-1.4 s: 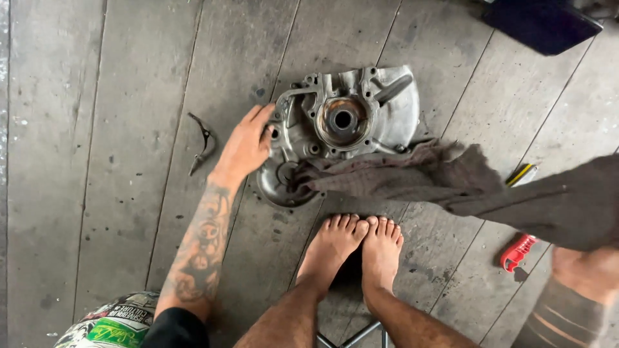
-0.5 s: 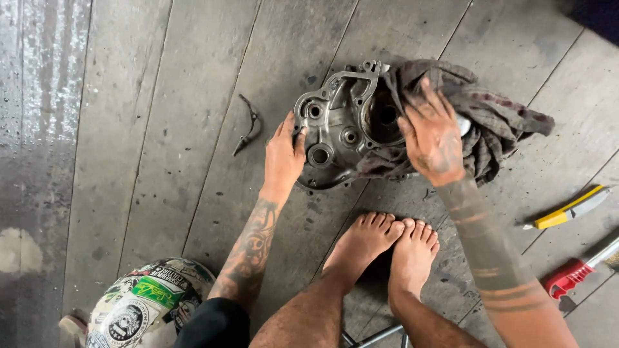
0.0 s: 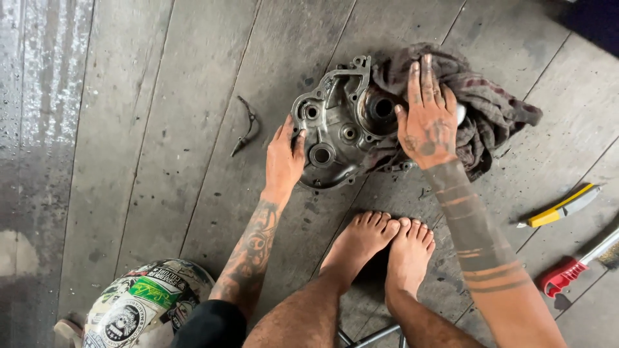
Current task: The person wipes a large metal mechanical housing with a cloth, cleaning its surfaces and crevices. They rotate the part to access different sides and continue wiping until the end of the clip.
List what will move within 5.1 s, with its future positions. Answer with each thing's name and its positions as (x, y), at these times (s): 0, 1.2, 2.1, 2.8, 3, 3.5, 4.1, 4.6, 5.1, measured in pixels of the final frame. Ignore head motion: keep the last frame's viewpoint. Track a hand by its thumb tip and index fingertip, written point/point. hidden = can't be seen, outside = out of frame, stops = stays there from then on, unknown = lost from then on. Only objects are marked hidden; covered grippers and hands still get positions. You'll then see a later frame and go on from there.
metal engine housing: (352, 124) (363, 134) (378, 127) (375, 121) (375, 121) (375, 121) (368, 125) (392, 64) (446, 113)
dark grey cloth: (459, 106) (481, 121) (466, 203) (431, 178) (447, 190) (414, 162) (421, 199) (577, 202) (490, 173)
left hand: (303, 133)/(290, 114) (305, 133)/(295, 112) (290, 167)/(275, 149) (307, 159)/(307, 156) (307, 158)/(305, 154) (309, 159)/(304, 152) (315, 167)/(302, 162) (316, 112)/(310, 79) (432, 238)/(433, 164)
right hand: (395, 97)/(414, 63) (438, 153)/(434, 142) (464, 211)/(472, 196) (405, 196)/(414, 164) (435, 214)/(458, 191) (382, 193)/(394, 171) (443, 221)/(435, 206) (592, 246)/outside (513, 250)/(505, 200)

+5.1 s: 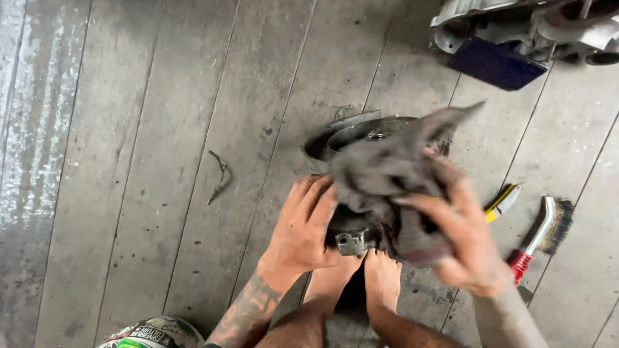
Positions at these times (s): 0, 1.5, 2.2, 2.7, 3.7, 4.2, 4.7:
metal engine housing: (353, 145) (365, 149) (365, 125) (364, 134) (385, 143) (387, 145) (392, 144)
dark grey cloth: (399, 184) (389, 208) (402, 181) (404, 219) (392, 210) (506, 222) (385, 214)
left hand: (356, 237)/(348, 181) (350, 160)/(326, 161) (343, 161)/(330, 158) (335, 184)/(312, 175) (353, 215)/(333, 186) (356, 209)/(335, 183) (381, 244)/(379, 212)
right hand: (425, 239)/(414, 203) (390, 229)/(379, 225) (401, 198)/(387, 196) (408, 230)/(407, 218) (385, 241)/(382, 226) (369, 253)/(371, 243) (377, 234)/(379, 218)

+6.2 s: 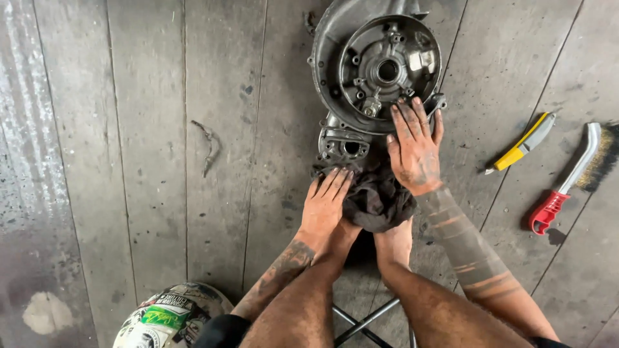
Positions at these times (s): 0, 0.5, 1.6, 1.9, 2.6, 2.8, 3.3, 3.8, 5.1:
dark grey cloth: (375, 198) (372, 197) (371, 194) (370, 196) (381, 207) (375, 199) (354, 190) (350, 165) (326, 183)
left hand: (340, 195)/(349, 173) (353, 183)/(322, 158) (374, 211)/(387, 198) (354, 190)/(350, 169) (383, 189)/(392, 180) (362, 195)/(379, 174) (296, 179)/(307, 166) (350, 156)/(337, 126) (308, 175)/(301, 167)
right hand: (388, 135)/(392, 107) (387, 135)/(391, 106) (388, 135)/(393, 107) (388, 138)/(389, 110) (384, 141)/(388, 115) (384, 142)/(384, 115) (387, 140)/(386, 114) (387, 143)/(389, 109) (383, 149)/(386, 122)

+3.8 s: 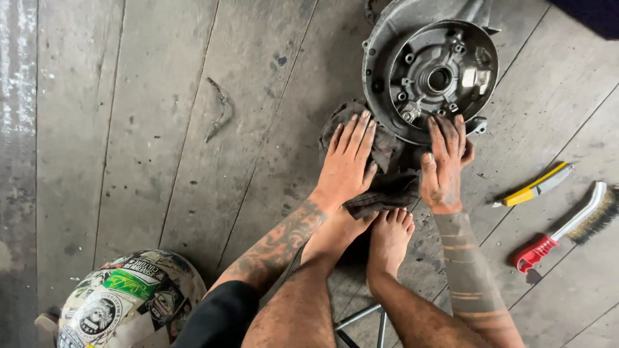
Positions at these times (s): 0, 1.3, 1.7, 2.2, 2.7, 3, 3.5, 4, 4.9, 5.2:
metal engine housing: (429, 85) (418, 95) (420, 94) (416, 105) (420, 101) (421, 100) (422, 103) (424, 103) (429, 91) (428, 102)
dark grey cloth: (375, 166) (345, 178) (352, 191) (356, 194) (335, 168) (348, 169) (337, 169) (364, 168) (368, 168) (355, 224)
left hand: (376, 156)/(374, 122) (327, 165)/(323, 156) (366, 147)/(362, 128) (362, 185)/(365, 146) (315, 160)/(313, 133) (347, 154)/(342, 133) (324, 146)/(330, 130) (365, 176)/(365, 155) (353, 201)/(366, 182) (305, 251)/(329, 247)
right hand: (422, 153)/(431, 118) (412, 158)/(423, 130) (411, 156)/(423, 130) (415, 164)/(425, 138) (417, 162)/(426, 136) (417, 162)/(427, 135) (418, 161)/(427, 135) (418, 160)/(427, 135) (410, 171)/(427, 140) (382, 235)/(388, 222)

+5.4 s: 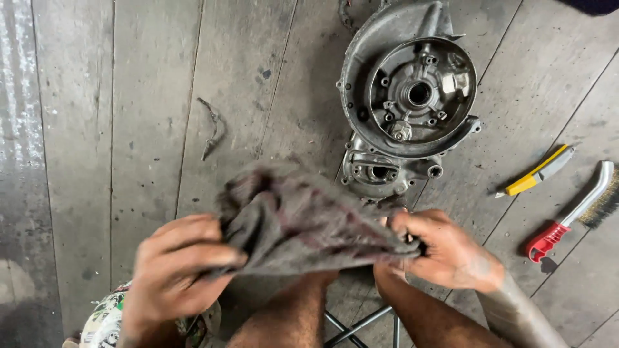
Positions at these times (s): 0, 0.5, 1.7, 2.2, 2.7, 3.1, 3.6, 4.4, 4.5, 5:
dark grey cloth: (305, 222) (261, 172) (284, 155) (286, 159) (282, 159) (283, 158) (276, 161) (281, 153) stops
left hand: (228, 271)/(222, 263) (207, 220)/(211, 176) (366, 201)/(342, 149) (379, 198)/(345, 149) (379, 197)/(345, 150) (378, 197)/(343, 147) (356, 183)/(340, 154) (365, 197)/(344, 159) (366, 198)/(346, 159) (363, 206)/(373, 191)
right hand: (379, 264)/(400, 250) (367, 227)/(359, 214) (380, 183)/(372, 165) (405, 184)/(398, 168) (377, 185)/(371, 162) (382, 186)/(386, 166) (370, 203)/(368, 199) (379, 183)/(380, 161) (388, 183)/(388, 162) (386, 214)/(391, 207)

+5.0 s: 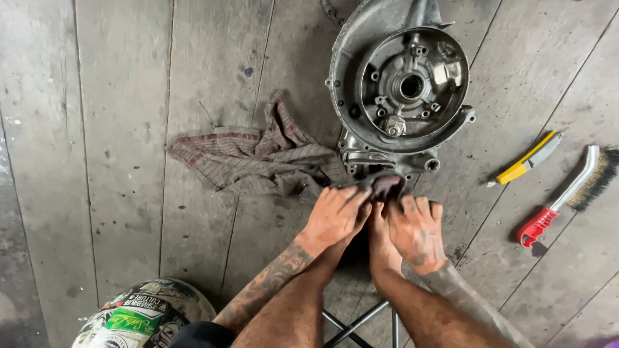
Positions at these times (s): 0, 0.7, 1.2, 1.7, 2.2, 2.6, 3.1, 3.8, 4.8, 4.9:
metal engine housing: (399, 95) (399, 94) (396, 79) stops
dark grey cloth: (273, 160) (277, 159) (275, 156) (272, 156) (271, 157) (272, 155) (274, 158) (287, 158) (295, 163) (301, 161)
left hand: (359, 209)/(368, 193) (363, 205)/(341, 165) (362, 170)/(326, 133) (354, 170)/(325, 133) (357, 170)/(327, 134) (361, 169)/(326, 134) (358, 171)/(326, 134) (388, 207)/(390, 197) (390, 197)/(397, 195) (397, 205)/(403, 203)
right hand: (383, 215)/(386, 208) (390, 211)/(395, 180) (377, 185)/(386, 150) (383, 177)/(379, 144) (377, 181)/(380, 137) (375, 202)/(385, 165) (376, 197)/(383, 159) (379, 210)/(383, 207) (379, 203)/(380, 189) (400, 205)/(402, 185)

